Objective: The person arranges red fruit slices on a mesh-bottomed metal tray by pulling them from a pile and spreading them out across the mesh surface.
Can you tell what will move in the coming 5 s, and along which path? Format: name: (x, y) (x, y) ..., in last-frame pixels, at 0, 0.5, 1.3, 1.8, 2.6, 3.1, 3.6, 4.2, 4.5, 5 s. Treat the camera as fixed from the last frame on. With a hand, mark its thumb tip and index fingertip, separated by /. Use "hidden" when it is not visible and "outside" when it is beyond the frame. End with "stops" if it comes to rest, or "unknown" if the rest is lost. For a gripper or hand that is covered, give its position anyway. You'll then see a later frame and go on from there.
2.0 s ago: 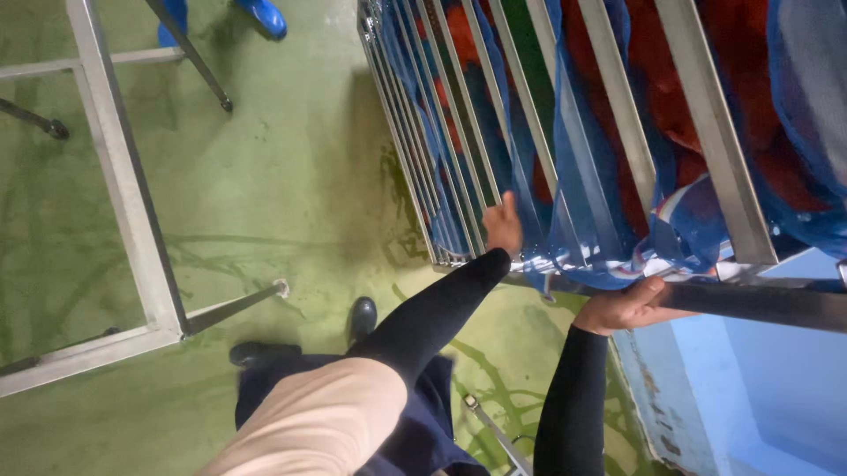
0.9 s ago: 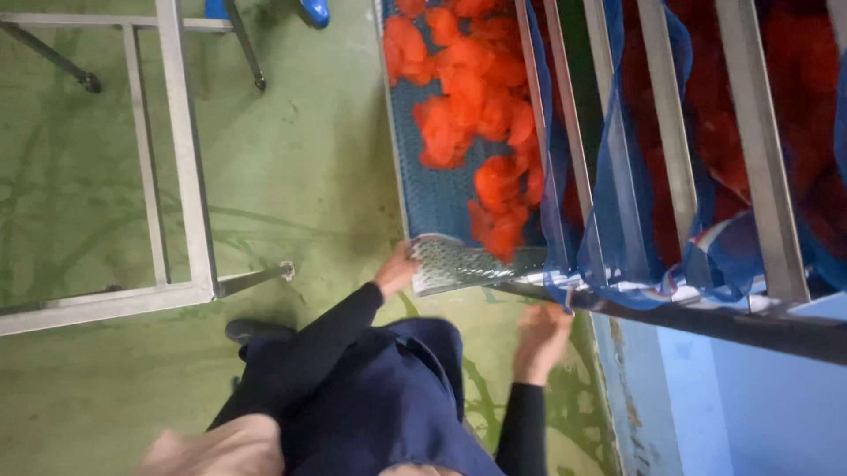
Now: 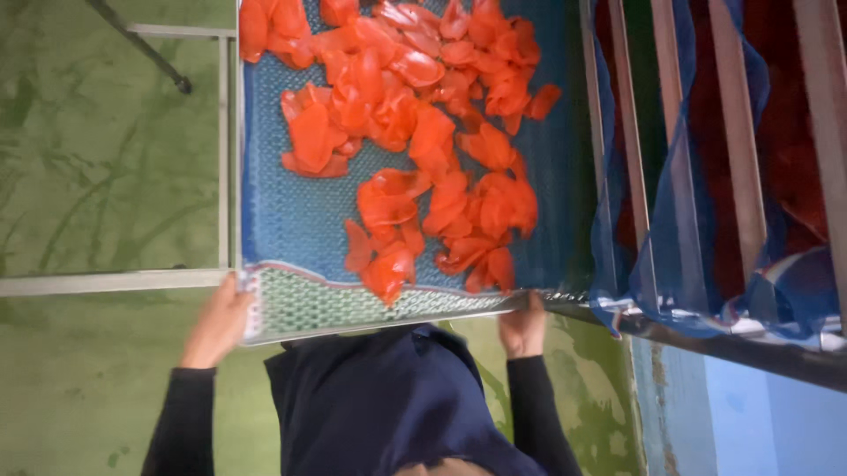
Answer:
perforated metal tray: (413, 165) (323, 160) (284, 97) stops
blue mesh liner: (410, 145) (241, 146) (165, 127) (92, 119) outside outside (420, 215) stops
pile of red fruit slices: (417, 132) (258, 129) (184, 118) (204, 125) (365, 134) stops
left hand: (258, 293)/(258, 278) (17, 272)/(30, 294) outside outside outside outside outside outside outside outside
right hand: (537, 282)/(526, 280) (370, 298)/(364, 290) (325, 280)/(354, 281) (316, 220)/(315, 230) (331, 354)/(352, 354) (182, 365)/(202, 342) (74, 309)/(81, 297) (56, 45)/(78, 37) outside (125, 3)/outside

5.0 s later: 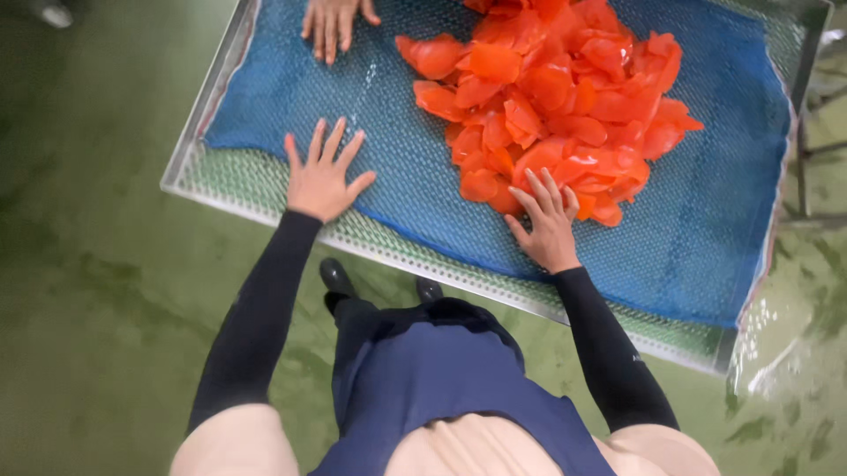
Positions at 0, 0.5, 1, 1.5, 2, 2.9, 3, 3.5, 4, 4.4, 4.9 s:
blue mesh liner: (496, 132) (525, 133) (513, 115) (513, 115) (513, 115) (513, 115) (514, 108) (515, 118) (527, 133) (517, 128) (517, 128)
pile of red fruit slices: (556, 106) (556, 106) (556, 106) (565, 113) (583, 98) (603, 105) stops
oval red fruit slice: hidden hidden hidden hidden hidden hidden hidden hidden hidden (488, 85) (474, 98)
left hand: (378, 181)/(368, 145) (396, 214)/(377, 171) (500, 151)/(474, 126) (553, 132)/(533, 127) (635, 172)/(593, 176) (452, 126)/(440, 74) (454, 128)/(442, 79) (442, 128)/(434, 80) (442, 125)/(422, 76) (460, 70)/(476, 41) (354, 118)/(344, 113)
right hand: (505, 219)/(511, 191) (519, 165)/(542, 145) (666, 159)/(710, 156) (623, 172)/(677, 152) (721, 143)/(752, 131) (748, 114)/(790, 100) (766, 116)/(814, 113) (797, 120)/(827, 98) (844, 124)/outside (510, 111)/(514, 76) (478, 114)/(487, 89)

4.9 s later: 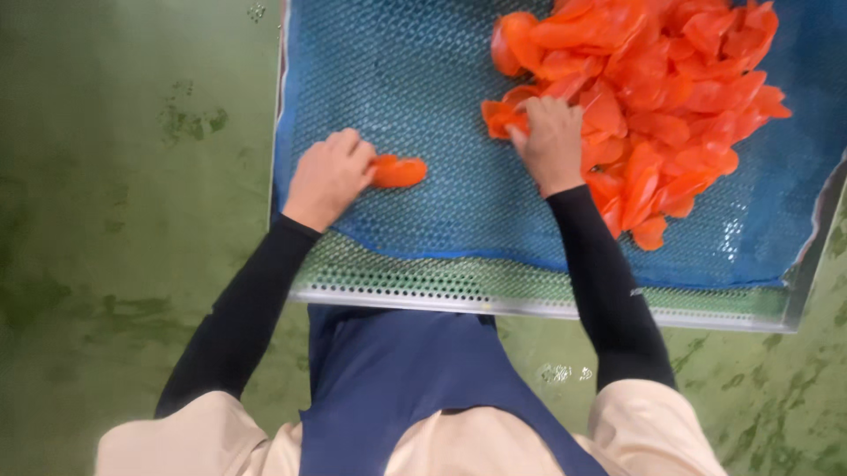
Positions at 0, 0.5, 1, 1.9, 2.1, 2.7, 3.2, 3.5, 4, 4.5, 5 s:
long red fruit slice: (397, 172) (387, 177) (387, 177) (382, 164) (367, 201) (388, 202) stops
oval red fruit slice: (503, 119) (440, 190) (438, 203) (408, 234) stops
long red fruit slice: hidden hidden (387, 218) (322, 190) (326, 192) (326, 202) stops
left hand: (373, 164)/(359, 159) (338, 235)/(340, 214) (376, 220)/(378, 208) (336, 227)/(342, 201) (347, 228)/(337, 196) (589, 176)/(594, 121) (422, 154)/(441, 135) (347, 154)/(347, 138) (350, 146)/(346, 142) (313, 175)/(328, 149) (346, 143)/(362, 145)
right hand: (508, 135)/(519, 109) (463, 182)/(462, 175) (450, 208)/(447, 199) (389, 183)/(381, 160) (392, 218)/(390, 203) (586, 218)/(612, 188) (625, 179)/(650, 172) (491, 158)/(507, 144) (478, 161)/(485, 130) (506, 129)/(494, 130) (505, 125)/(492, 118)

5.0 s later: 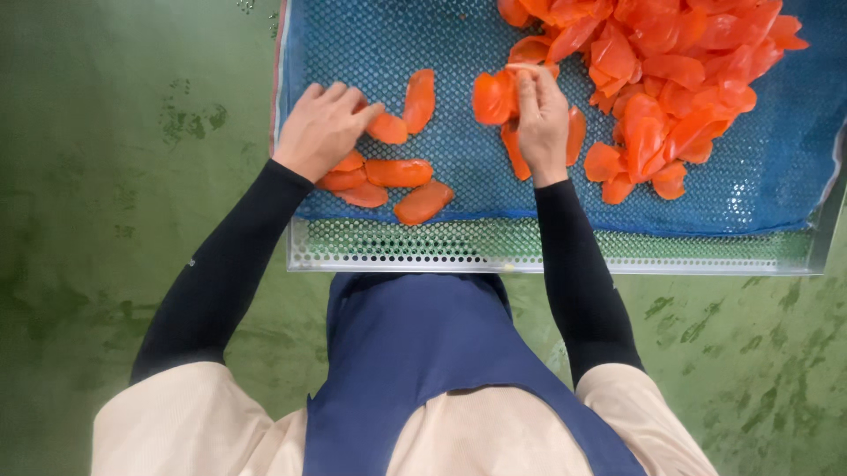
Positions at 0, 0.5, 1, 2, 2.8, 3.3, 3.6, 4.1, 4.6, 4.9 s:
oval red fruit slice: hidden (489, 114) (436, 123) (481, 143) (478, 198) stops
narrow red fruit slice: (574, 135) (574, 135) (574, 135) (574, 135) (574, 135) (574, 135) (568, 136) (520, 191) stops
oval red fruit slice: (516, 149) (516, 149) (516, 149) (516, 149) (529, 141) (487, 170) stops
left hand: (357, 112)/(373, 113) (360, 106)/(357, 104) (350, 149)/(335, 137) (439, 135)/(452, 114) (468, 148)/(481, 131) (486, 131)/(481, 106) (560, 93)/(547, 73) (499, 149)/(522, 112) (545, 47)/(549, 10) (443, 36)/(433, 41)
right hand: (517, 76)/(502, 72) (505, 115)/(493, 93) (437, 140)/(444, 104) (484, 147)/(496, 144) (520, 165)/(537, 148) (526, 160)/(533, 141) (582, 141)/(590, 140) (598, 183)/(601, 157) (570, 166)/(561, 147) (593, 117)/(588, 110)

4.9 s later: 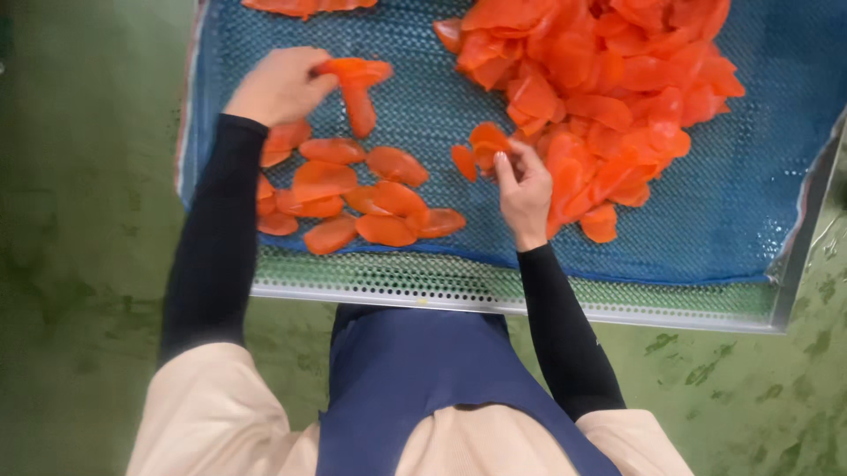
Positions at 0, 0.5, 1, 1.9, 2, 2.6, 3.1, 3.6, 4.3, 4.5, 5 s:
left hand: (334, 73)/(330, 76) (271, 103)/(264, 68) (413, 100)/(411, 63) (319, 38)/(299, 31) (294, 42)/outside (314, 60)/(315, 60) (265, 3)/outside (272, 54)/(270, 16) (265, 32)/(277, 22) (289, 85)/(282, 60) (290, 72)/(299, 63)
right hand: (495, 155)/(493, 147) (377, 156)/(371, 132) (438, 127)/(437, 108) (522, 84)/(537, 65) (502, 78)/(501, 52) (427, 61)/(449, 28) (310, 35)/(310, 14) (358, 76)/(352, 35) (367, 2)/(360, 18) outside/(376, 11) (384, 40)/(374, 30)

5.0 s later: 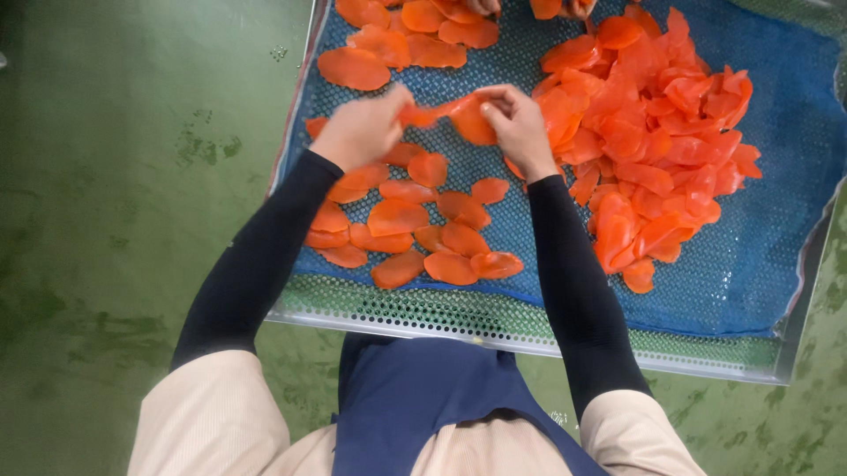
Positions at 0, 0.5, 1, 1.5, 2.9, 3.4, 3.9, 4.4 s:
left hand: (387, 120)/(396, 114) (361, 98)/(346, 78) (379, 63)/(372, 54) (415, 135)/(430, 112) (462, 198)/(463, 180) (519, 209)/(511, 164) (451, 169)/(445, 162) (528, 199)/(525, 203)
right hand: (483, 105)/(475, 95) (436, 129)/(426, 131) (441, 133)/(412, 127) (455, 144)/(449, 133) (487, 110)/(476, 103) (532, 171)/(535, 163) (482, 148)/(479, 137) (577, 168)/(565, 143)

